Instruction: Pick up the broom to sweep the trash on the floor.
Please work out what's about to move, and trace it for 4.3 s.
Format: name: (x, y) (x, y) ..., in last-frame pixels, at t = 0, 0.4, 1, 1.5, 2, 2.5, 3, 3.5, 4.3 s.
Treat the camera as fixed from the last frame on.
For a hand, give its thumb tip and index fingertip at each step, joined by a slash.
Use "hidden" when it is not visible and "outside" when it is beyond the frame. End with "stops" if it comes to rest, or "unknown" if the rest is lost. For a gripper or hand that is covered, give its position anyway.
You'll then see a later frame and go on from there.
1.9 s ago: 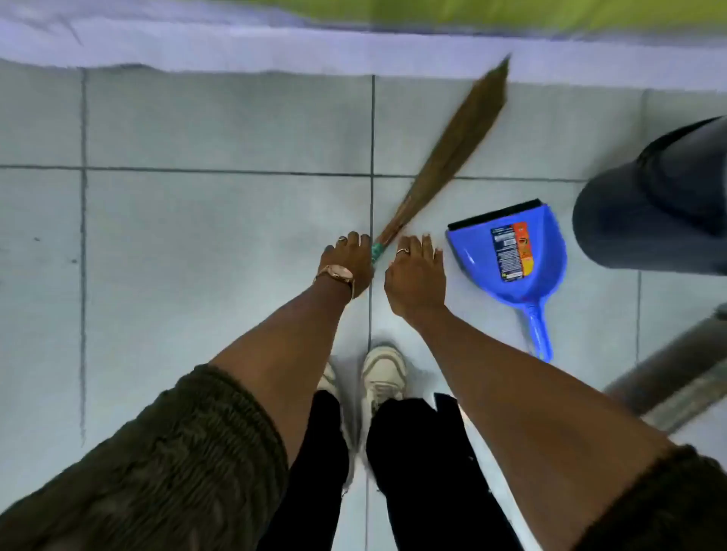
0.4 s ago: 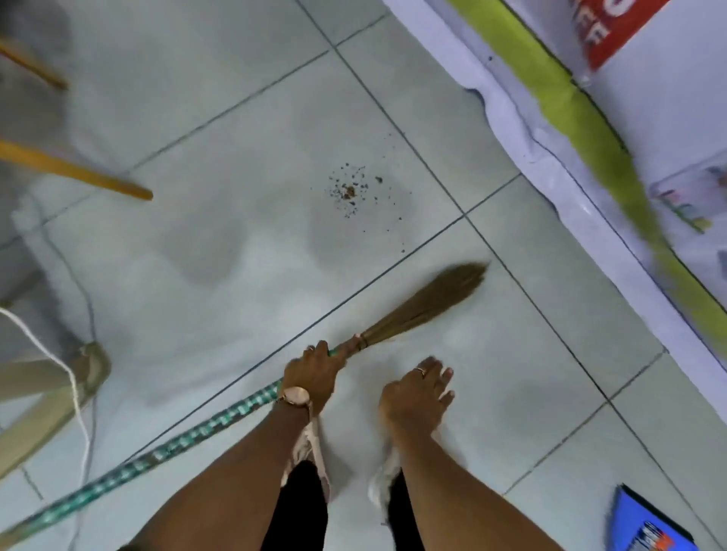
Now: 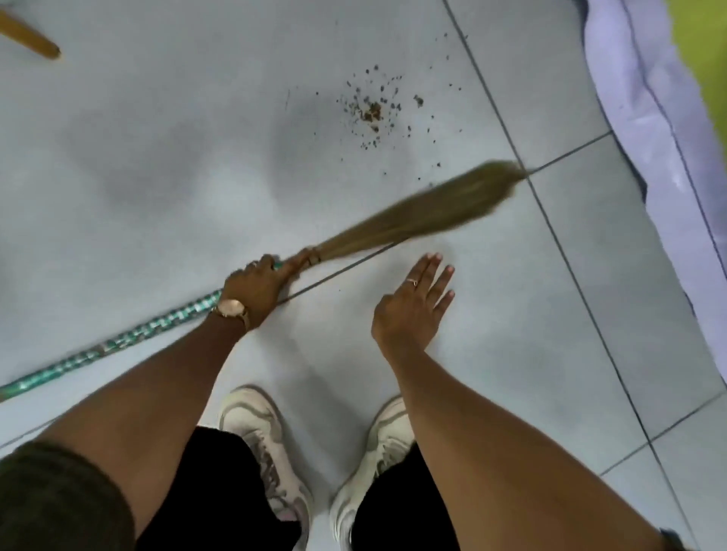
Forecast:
grass broom with green-white handle: (318, 253) (368, 186) (347, 180) (220, 190) (287, 197) (262, 108) (339, 52) (276, 113) (292, 260)
pile of brown trash crumbs: (373, 111) (373, 111) (374, 102) (376, 104) (376, 104) (376, 104) (376, 104) (387, 114) (404, 101)
left hand: (291, 279)/(308, 246) (336, 221)/(353, 179) (317, 225)/(340, 180) (216, 223)/(212, 214) (288, 233)/(274, 199) (261, 147)/(249, 108) (328, 70)/(332, 46) (241, 148)/(267, 100) (288, 293)/(285, 255)
right hand: (399, 295)/(434, 256) (410, 264)/(450, 222) (441, 261)/(471, 208) (410, 259)/(444, 189) (401, 230)/(430, 188) (421, 212)/(458, 167) (445, 221)/(483, 178) (436, 238)/(496, 175) (400, 311)/(444, 262)

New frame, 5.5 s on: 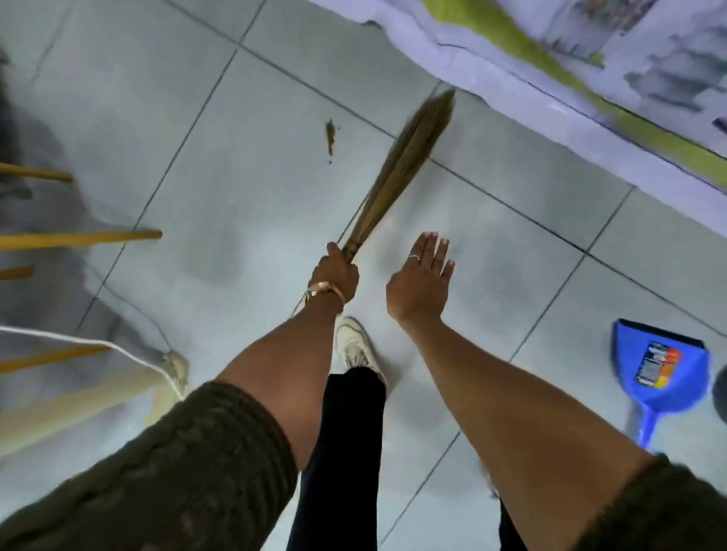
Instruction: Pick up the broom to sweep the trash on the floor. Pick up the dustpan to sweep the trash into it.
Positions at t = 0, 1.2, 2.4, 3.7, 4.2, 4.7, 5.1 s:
grass broom with green-white handle: (353, 243) (607, 335) (417, 232) (261, 127) (269, 176) (253, 202) (277, 220)
blue plastic dustpan: (659, 370) (641, 362) (508, 289) (347, 189) (355, 173) (365, 183) (374, 182)
pile of brown trash crumbs: (331, 136) (331, 136) (331, 136) (331, 136) (358, 158) (385, 179) (387, 174)
left hand: (351, 266)/(334, 257) (602, 343)/(591, 335) (423, 245)/(393, 212) (249, 139)/(253, 132) (254, 183)/(266, 172) (252, 210)/(247, 191) (278, 227)/(275, 212)
right hand: (406, 272)/(432, 234) (631, 414)/(654, 425) (557, 346)/(570, 326) (342, 202)/(362, 177) (358, 185)/(368, 158) (375, 204)/(385, 181) (398, 199)/(399, 174)

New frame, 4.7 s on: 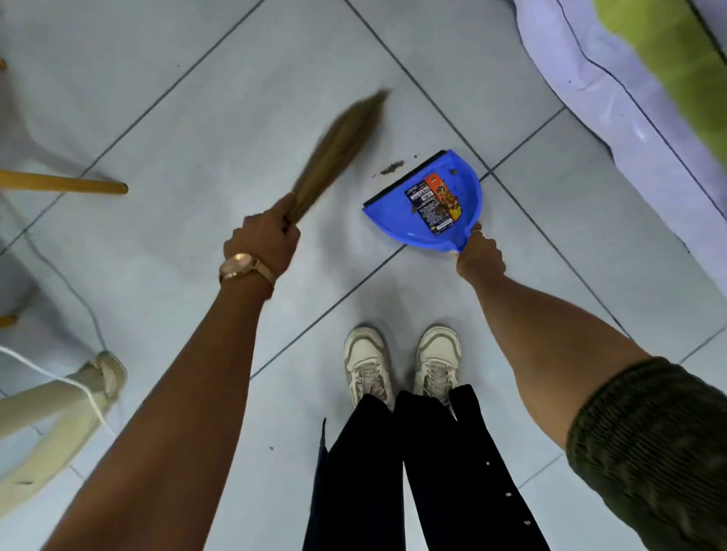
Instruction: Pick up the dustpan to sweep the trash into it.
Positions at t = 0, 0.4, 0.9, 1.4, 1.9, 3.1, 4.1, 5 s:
grass broom with green-white handle: (296, 211) (317, 237) (325, 202) (352, 208) (343, 225) (291, 268) (315, 296) (372, 231)
blue plastic dustpan: (431, 206) (437, 204) (442, 213) (506, 231) (507, 217) (433, 220) (437, 211) (504, 238)
pile of brown trash crumbs: (445, 200) (447, 193) (450, 206) (513, 226) (508, 207) (423, 209) (437, 200) (505, 226)
left hand: (292, 225)/(291, 191) (317, 250)/(315, 224) (329, 215)/(321, 180) (349, 228)/(344, 197) (340, 240)/(338, 207) (294, 282)/(281, 248) (310, 315)/(308, 272) (364, 259)/(362, 202)
right hand: (459, 257)/(480, 227) (484, 254)/(496, 220) (484, 268)/(493, 241) (544, 290)/(561, 261) (547, 275)/(561, 242) (508, 249)/(496, 218) (491, 262)/(494, 226) (508, 340)/(534, 316)

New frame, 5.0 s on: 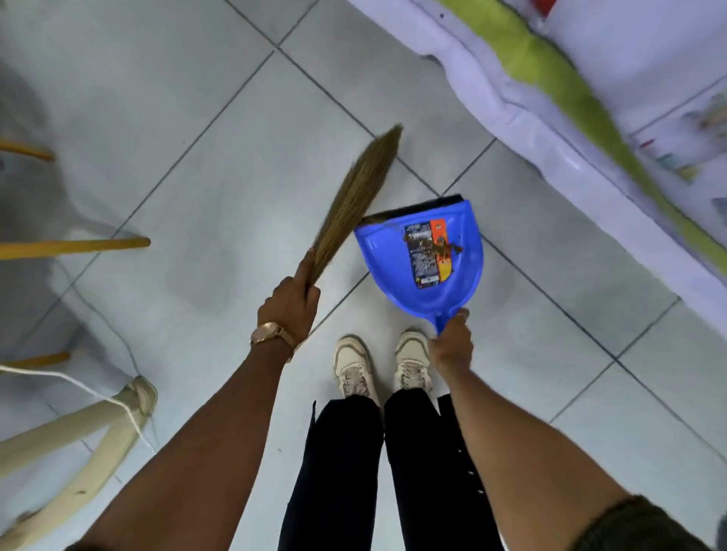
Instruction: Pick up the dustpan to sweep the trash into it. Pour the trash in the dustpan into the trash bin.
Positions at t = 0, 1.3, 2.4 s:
grass broom with green-white handle: (317, 266) outside outside
blue plastic dustpan: (425, 259) outside outside
pile of brown trash crumbs: (438, 247) outside hidden
left hand: (312, 286)/(308, 246) outside outside
right hand: (433, 335)/(456, 316) outside outside

